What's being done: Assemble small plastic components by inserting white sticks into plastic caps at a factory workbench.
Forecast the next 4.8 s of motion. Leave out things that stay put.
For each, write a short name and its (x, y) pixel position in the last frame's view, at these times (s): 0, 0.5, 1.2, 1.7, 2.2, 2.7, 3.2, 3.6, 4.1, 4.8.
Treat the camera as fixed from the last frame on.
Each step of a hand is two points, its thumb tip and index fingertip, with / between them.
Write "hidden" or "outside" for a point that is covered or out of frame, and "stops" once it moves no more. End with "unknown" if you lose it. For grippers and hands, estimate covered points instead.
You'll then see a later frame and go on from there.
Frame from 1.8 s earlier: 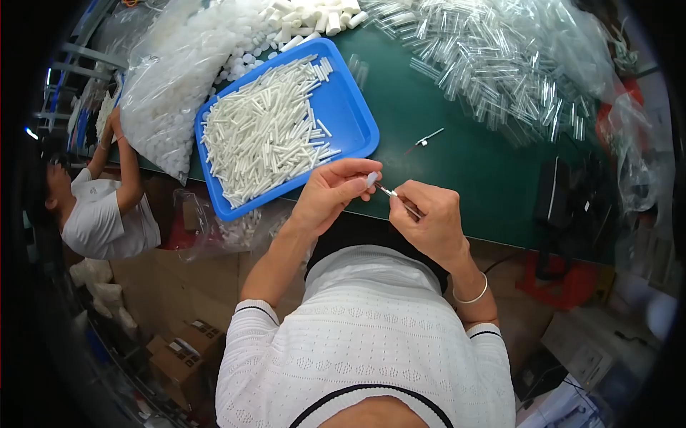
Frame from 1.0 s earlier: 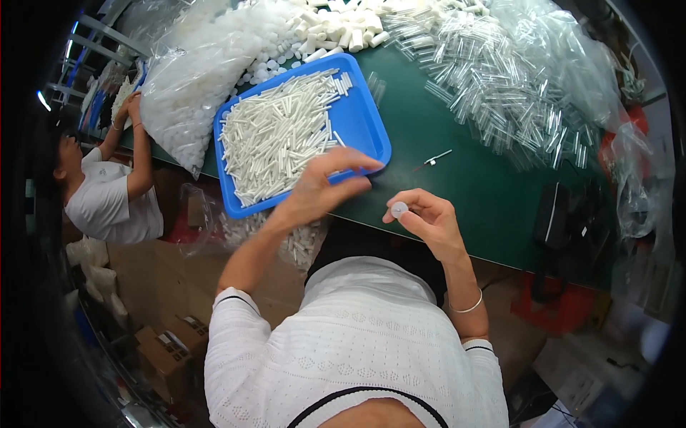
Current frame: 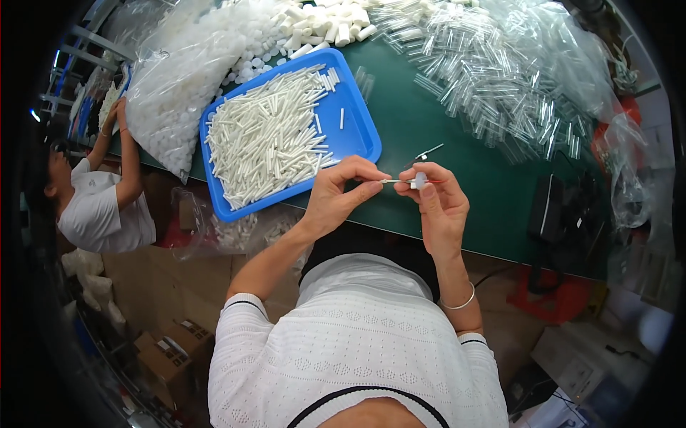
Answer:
translucent round cap: (420, 180) (405, 191) (447, 173) (414, 179) (405, 187) (438, 191) (466, 182) (442, 197) (419, 207) (402, 212)
thin white stick: (385, 182) (388, 192) (426, 172) (394, 180) (388, 188) hidden hidden hidden hidden hidden
white foam cylinder: hidden hidden (305, 36) (387, 181) (386, 183) (420, 181) (447, 168) (420, 189) (397, 205) (386, 211)
clear plastic tube: (359, 79) (359, 79) (359, 79) (359, 79) (359, 79) (385, 112) (416, 155) (390, 188) (392, 207) (385, 212)
left hand: (378, 188)/(384, 180) (384, 201)/(394, 183) (306, 40)/(298, 41) (375, 190)/(380, 173) (375, 191)/(379, 173) (366, 86)/(355, 73) (408, 165)/(423, 146) (395, 195)/(409, 181) (385, 210)/(390, 208) (391, 221)/(389, 208)
right hand: (426, 185)/(415, 166) (400, 190)/(396, 192) (450, 176)/(443, 163) (424, 179)/(410, 169) (395, 198)/(402, 180) (424, 192)/(429, 178) (453, 180)/(456, 161) (428, 198)/(424, 180) (420, 216)/(424, 195) (405, 217)/(402, 203)

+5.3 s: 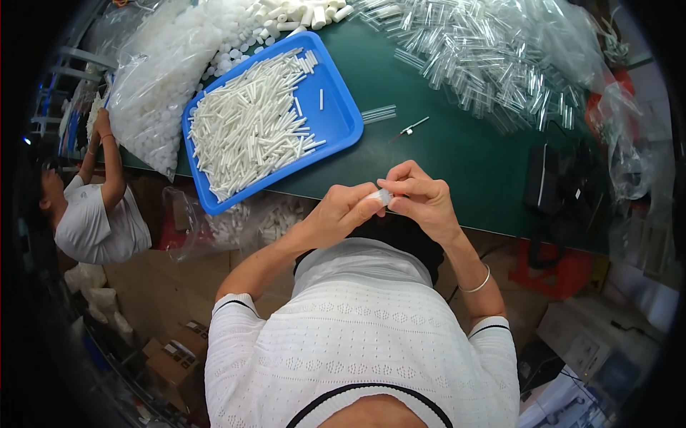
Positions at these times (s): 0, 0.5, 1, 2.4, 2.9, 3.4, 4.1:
translucent round cap: (385, 196) (331, 221) hidden hidden hidden hidden hidden
white foam cylinder: (375, 199) (326, 224) hidden hidden hidden hidden hidden
clear plastic tube: (373, 201) (323, 227) hidden hidden hidden hidden hidden
metal pin with red wire: (411, 128) (407, 128) (409, 120) (373, 189) (374, 193) (374, 193) (370, 188)
translucent round cap: hidden hidden hidden (344, 174) (345, 177) (346, 181) (361, 187)
left hand: (378, 200)/(378, 211) (326, 221)/(340, 219) (243, 115)/(248, 118) (333, 174)/(348, 161) (333, 178)/(347, 164) (336, 184)/(346, 166) (354, 192)/(362, 175)
right hand: (387, 203)/(380, 184) (419, 143)/(413, 128) (418, 121)/(422, 117) (379, 193)/(381, 193) (380, 196)/(384, 197) (381, 196)/(387, 198) (370, 191)/(367, 193)

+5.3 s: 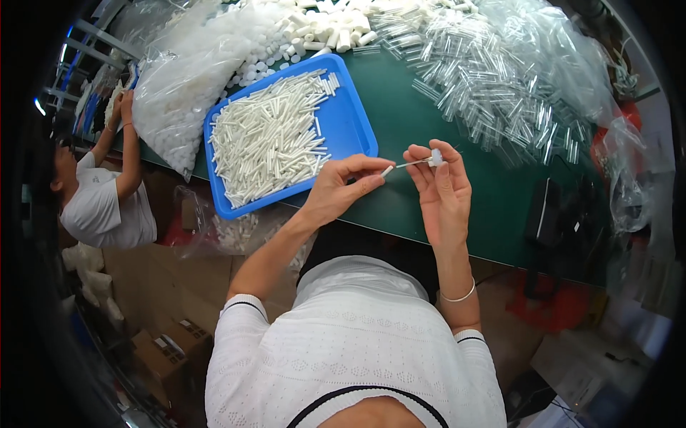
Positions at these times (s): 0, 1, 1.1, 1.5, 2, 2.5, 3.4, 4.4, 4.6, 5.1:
translucent round cap: (436, 157) (417, 169) (417, 170) (417, 161) (409, 179) (404, 185) (434, 190) (392, 219) (389, 223) (395, 219)
white foam cylinder: hidden hidden hidden (368, 135) (385, 175) (387, 178) (414, 182) (375, 218) (376, 222) (384, 230)
clear plastic tube: (367, 50) (367, 50) (367, 50) (367, 50) (367, 50) (367, 50) (385, 179) (371, 219) (374, 224) (383, 234)
left hand: (382, 180)/(390, 167) (300, 45)/(301, 34) (297, 43)/(297, 33) (355, 128)/(356, 127) (366, 183)/(376, 171) (378, 178)/(383, 176) (390, 188)/(404, 175) (381, 219)/(376, 217) (382, 231)/(378, 217) (380, 210)/(386, 242)
right hand: (445, 162)/(431, 143) (415, 180)/(419, 160) (415, 181)/(418, 160) (424, 165)/(415, 151) (421, 178)/(406, 170) (392, 190)/(396, 171) (414, 192)/(416, 177) (391, 225)/(388, 215) stops

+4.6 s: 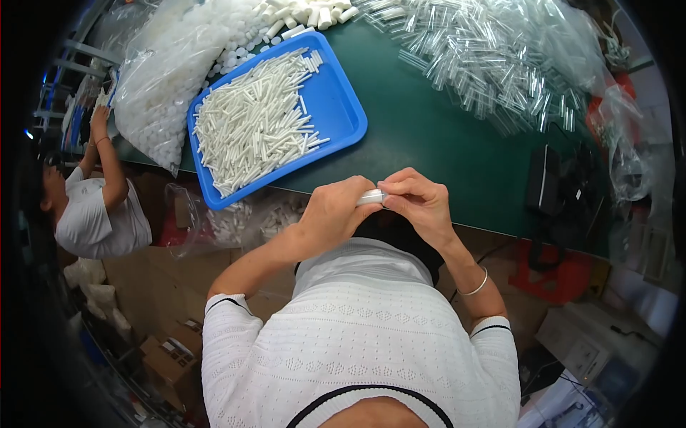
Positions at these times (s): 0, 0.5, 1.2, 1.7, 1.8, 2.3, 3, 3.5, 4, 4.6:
translucent round cap: (384, 197) (390, 192) (370, 180) (364, 194) (355, 194) hidden hidden hidden hidden hidden
white foam cylinder: (370, 197) (379, 205) (369, 200) (362, 211) (356, 213) hidden hidden hidden hidden hidden
clear plastic tube: (368, 198) (377, 207) (368, 203) (362, 214) (356, 216) hidden hidden hidden hidden hidden
clear plastic box: hidden hidden hidden hidden hidden (618, 208) (618, 184) (643, 232) (409, 159) (417, 154)
clear plastic lid: hidden hidden hidden hidden hidden (621, 206) (622, 183) (647, 234) (424, 157) (434, 150)
bunch of red-wired metal pins: hidden hidden hidden hidden hidden hidden hidden (646, 230) (408, 158) (421, 150)
left hand: (378, 207)/(372, 192) (373, 184)/(382, 217) (359, 178)/(379, 200) (349, 188)/(369, 212) (340, 192)/(360, 209) (261, 219)/(265, 223) (273, 227)/(274, 224) (319, 245)/(323, 243) (381, 205)/(372, 129) (405, 186)/(385, 123)
right hand: (386, 200)/(382, 186) (390, 200)/(384, 188) (374, 212)/(381, 178) (364, 217)/(372, 188) (371, 222)/(380, 183) (625, 216)/(622, 216) (625, 187)/(620, 189) (643, 239)/(641, 250) (435, 132)/(434, 125) (369, 123)/(382, 117)

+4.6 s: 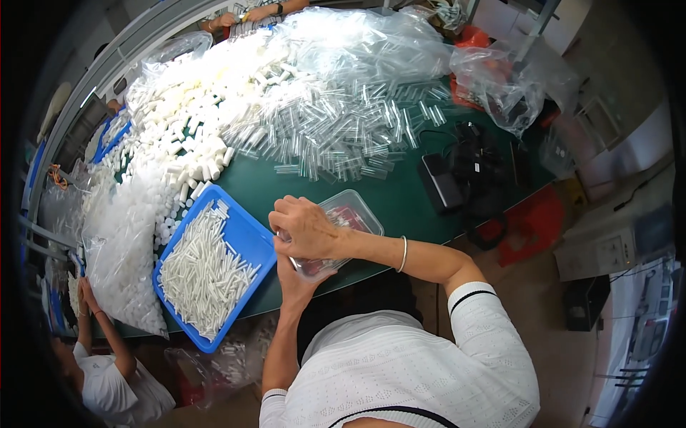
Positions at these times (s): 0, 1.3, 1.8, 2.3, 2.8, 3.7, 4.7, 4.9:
clear plastic box: (334, 235) (345, 253) (327, 221) (328, 179) (566, 158) (529, 163) (534, 153) (538, 154)
clear plastic lid: (336, 228) (427, 240) (399, 188) (433, 182) (580, 248) (571, 210) (560, 195) (559, 207)
bunch of red-wired metal pins: (337, 230) (346, 251) (325, 215) (321, 215) (315, 208) stops
left hand: (333, 267)/(292, 230) (320, 275)/(278, 242) (348, 283)/(349, 268) (349, 257)/(349, 239) (335, 248)/(338, 238) (329, 249)/(333, 243) stops
right hand: (278, 239)/(283, 230) (370, 231)/(380, 225) (334, 180)/(350, 188) (362, 147)/(374, 162) (580, 186)/(581, 184) (559, 170)/(560, 169) (529, 159)/(537, 154) (532, 171)/(539, 164)

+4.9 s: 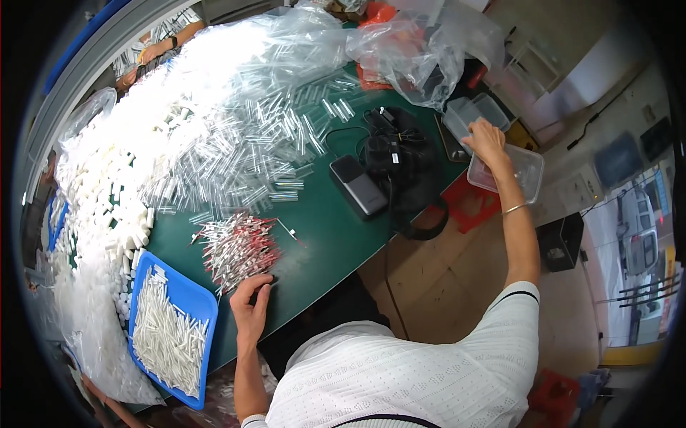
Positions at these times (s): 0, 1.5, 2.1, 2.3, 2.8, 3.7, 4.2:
metal pin with red wire: (290, 231) (290, 231) (290, 231) (291, 231) (310, 246) (263, 312) (259, 315)
left hand: (267, 287)/(268, 279) (266, 293)/(267, 287) (282, 300)/(281, 293) (252, 313)/(250, 307) (137, 232)/(137, 232) (135, 271)/(129, 270) (226, 326)/(230, 306)
right hand: (466, 140)/(473, 131) (517, 73)/(519, 80) (319, 226)/(302, 227) (309, 236)/(298, 233) (315, 245)/(307, 240) (268, 312)/(270, 318) (265, 315)/(269, 316)

